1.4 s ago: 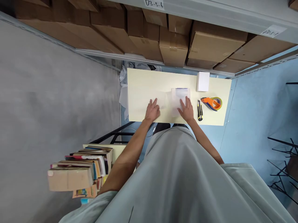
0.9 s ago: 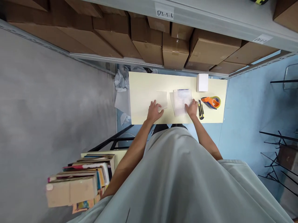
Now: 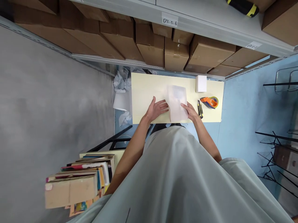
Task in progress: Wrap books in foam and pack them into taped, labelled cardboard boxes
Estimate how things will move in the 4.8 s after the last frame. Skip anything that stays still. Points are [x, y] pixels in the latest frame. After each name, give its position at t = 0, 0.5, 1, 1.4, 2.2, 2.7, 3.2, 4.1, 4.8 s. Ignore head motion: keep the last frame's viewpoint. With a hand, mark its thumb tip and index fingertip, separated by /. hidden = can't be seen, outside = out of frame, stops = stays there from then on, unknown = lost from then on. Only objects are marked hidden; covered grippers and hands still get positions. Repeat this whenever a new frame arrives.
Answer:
stack of white foam sheets: [177, 103] [178, 100] [176, 101] [178, 97] [162, 99] [144, 90] [142, 88] [144, 86] [144, 86]
left hand: [158, 98]/[167, 102] [178, 117]/[178, 107] [170, 106]/[171, 104] [178, 109]/[176, 103] [151, 101]/[151, 98] [135, 91]/[136, 91] [133, 94]/[133, 90] outside outside
right hand: [181, 104]/[179, 103] [171, 104]/[173, 103] [182, 100]/[180, 99] [173, 102]/[174, 97] [166, 100]/[167, 97] [151, 90]/[151, 88] [151, 93]/[154, 86] [99, 200]/[101, 192] outside

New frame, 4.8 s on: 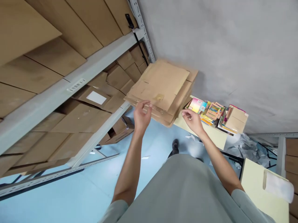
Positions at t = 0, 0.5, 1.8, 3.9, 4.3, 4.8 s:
brown cardboard box: [161, 85] [161, 85] [252, 151] outside outside outside
left hand: [151, 105]/[150, 103] [142, 91]/[139, 87] [253, 147]/[242, 139] unknown
right hand: [182, 113]/[180, 113] [165, 99]/[170, 102] [271, 191]/[265, 186] outside outside outside

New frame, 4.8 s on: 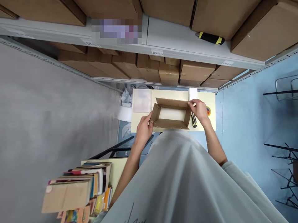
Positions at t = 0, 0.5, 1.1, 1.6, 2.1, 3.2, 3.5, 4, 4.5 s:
orange and blue tape dispenser: [208, 111] [208, 111] [208, 111] [208, 111] [202, 110] [177, 119] [177, 123] [179, 127] [177, 132]
left hand: [152, 121]/[153, 112] [160, 123]/[157, 112] [158, 115]/[159, 110] [157, 112]/[155, 110] [158, 113]/[156, 111] [157, 121]/[161, 114] [161, 129]/[164, 118] [159, 135]/[164, 129] [156, 131]/[159, 133]
right hand: [188, 102]/[188, 104] [189, 107]/[188, 107] [186, 113]/[187, 112] [190, 112]/[190, 109] [199, 114]/[201, 113] [173, 125]/[183, 123] [172, 132]/[186, 128] [175, 140]/[183, 133] [174, 146]/[184, 138]

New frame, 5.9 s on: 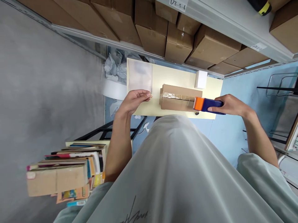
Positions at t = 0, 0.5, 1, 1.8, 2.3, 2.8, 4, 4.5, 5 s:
brown cardboard box: [181, 98] [181, 98] [181, 98] [189, 99] [188, 100] [183, 100] stops
orange and blue tape dispenser: [208, 105] [211, 105] [208, 102] [215, 103] [226, 102] [215, 100] [218, 103] [209, 102] [209, 100]
left hand: [153, 95]/[149, 96] [159, 94]/[156, 94] [163, 93]/[162, 93] [188, 110]/[176, 86] [185, 112]/[186, 92] [178, 111]/[181, 95] stops
right hand: [206, 109]/[217, 111] [209, 109]/[219, 111] [204, 106]/[216, 107] [207, 106]/[216, 107] [214, 107]/[221, 107] [207, 105]/[211, 105] [210, 107]/[213, 108] [202, 106]/[206, 105] [203, 103]/[206, 103]

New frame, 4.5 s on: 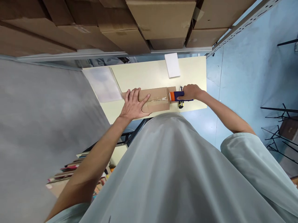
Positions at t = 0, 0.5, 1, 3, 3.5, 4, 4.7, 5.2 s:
orange and blue tape dispenser: [179, 96] [183, 92] [194, 93] [198, 74] stops
left hand: [152, 113]/[150, 94] [151, 113]/[150, 94] [151, 113]/[150, 94] [133, 103]/[136, 99] [132, 104]/[135, 98] [132, 105]/[133, 99] [135, 109]/[134, 101] [133, 110]/[130, 98]
right hand: [177, 101]/[184, 97] [181, 95]/[186, 94] [192, 93]/[199, 99] [164, 99]/[164, 96] [164, 99]/[164, 97] [162, 101]/[164, 100] [161, 106]/[166, 95] [163, 103]/[165, 94]

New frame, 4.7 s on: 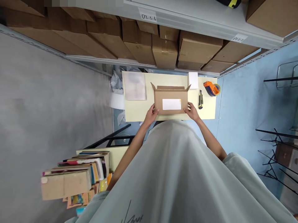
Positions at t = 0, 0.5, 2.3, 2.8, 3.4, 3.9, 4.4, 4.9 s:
left hand: [160, 109]/[157, 103] [158, 109]/[156, 100] [158, 105]/[156, 101] [164, 113]/[152, 97] [161, 111]/[151, 98] stops
right hand: [182, 108]/[184, 101] [185, 106]/[185, 100] [186, 87]/[187, 93] [183, 91]/[185, 90] stops

